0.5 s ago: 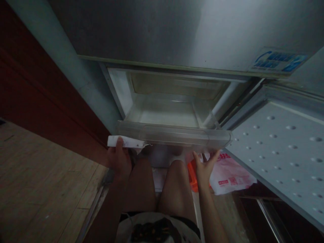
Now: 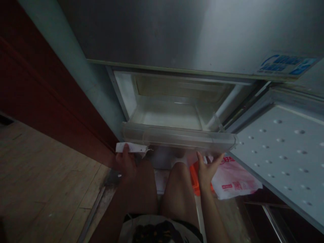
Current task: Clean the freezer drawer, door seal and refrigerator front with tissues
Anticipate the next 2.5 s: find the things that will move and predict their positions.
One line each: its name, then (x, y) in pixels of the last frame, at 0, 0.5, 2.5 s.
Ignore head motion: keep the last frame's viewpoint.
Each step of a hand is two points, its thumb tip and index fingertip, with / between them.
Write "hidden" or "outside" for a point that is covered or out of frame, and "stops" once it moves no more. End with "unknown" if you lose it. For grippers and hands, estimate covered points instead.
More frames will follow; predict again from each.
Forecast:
folded white tissue: (132, 148) (136, 150) (139, 151)
left hand: (126, 143)/(127, 145) (132, 146)/(133, 150) (134, 145)/(137, 150)

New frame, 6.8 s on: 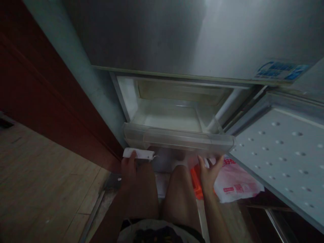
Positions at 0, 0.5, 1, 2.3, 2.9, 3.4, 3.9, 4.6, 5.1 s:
folded white tissue: hidden hidden (193, 172) (217, 154) (220, 155) (215, 158) (211, 159) (203, 160) (208, 155)
right hand: (199, 156)/(222, 151) (173, 185)/(167, 186) (199, 174)/(189, 177) (224, 153)/(215, 158) (228, 153)/(221, 157) (223, 156)/(218, 159) (218, 158)/(213, 158) (209, 157)/(202, 164) (213, 153)/(205, 162)

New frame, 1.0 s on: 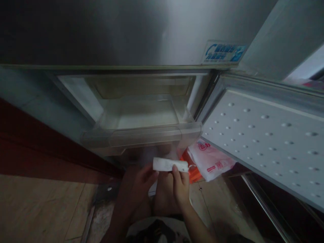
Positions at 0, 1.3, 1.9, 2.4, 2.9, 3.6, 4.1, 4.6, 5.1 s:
folded white tissue: (170, 165) (190, 142) (193, 142) (190, 146) (188, 148) (181, 150) (183, 145) (184, 143) (182, 150)
left hand: (155, 170)/(155, 165) (147, 139)/(151, 141) stops
right hand: (175, 165)/(167, 170) (196, 139)/(190, 146) (200, 138)/(195, 143) (197, 142)/(194, 146) (193, 145)/(190, 146) (185, 146)/(181, 154) (187, 142)/(182, 152) (187, 140)/(183, 150) (186, 147)/(182, 154)

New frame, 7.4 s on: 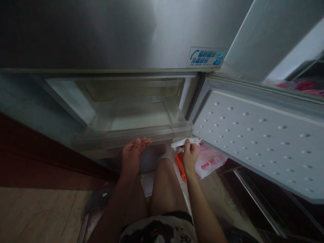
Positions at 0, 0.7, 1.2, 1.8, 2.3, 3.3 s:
folded white tissue: (184, 142) (165, 153) (166, 142) (162, 139) (156, 138) (142, 139)
left hand: (141, 139)/(145, 141) (146, 143)/(152, 143) (87, 161)/(101, 156) (110, 152)/(107, 136) (120, 152)/(112, 135) (117, 150)/(111, 136)
right hand: (188, 139)/(184, 148) (168, 150)/(168, 155) (169, 144)/(171, 144) (165, 140)/(167, 141) (159, 138)/(160, 140) (144, 141)/(145, 140)

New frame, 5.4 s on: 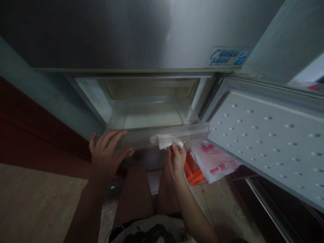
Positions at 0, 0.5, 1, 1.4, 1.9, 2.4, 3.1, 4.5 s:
folded white tissue: (169, 141) (174, 149) (175, 140) (173, 145) (176, 140) (173, 151) (177, 145) (177, 146)
right hand: (172, 144)/(172, 146) (178, 151)/(178, 154) (180, 139)/(179, 143) (177, 144)/(176, 148) (174, 141)/(171, 144) (175, 152)/(171, 156) (179, 143)/(177, 148) (181, 144)/(177, 147)

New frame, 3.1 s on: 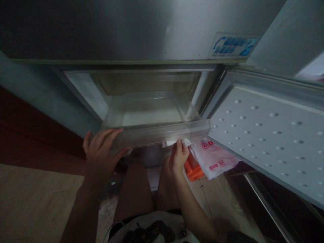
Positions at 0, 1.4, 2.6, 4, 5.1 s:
folded white tissue: (177, 142) (176, 144) (174, 143) (139, 150) (138, 152)
left hand: (128, 144)/(122, 131) (128, 144)/(122, 131) (129, 145)/(124, 130) (119, 143)/(124, 131) (119, 144)/(124, 130)
right hand: (179, 141)/(176, 146) (180, 142)/(177, 145) (176, 142)/(174, 148) (132, 148)/(133, 157) (134, 152)/(134, 160)

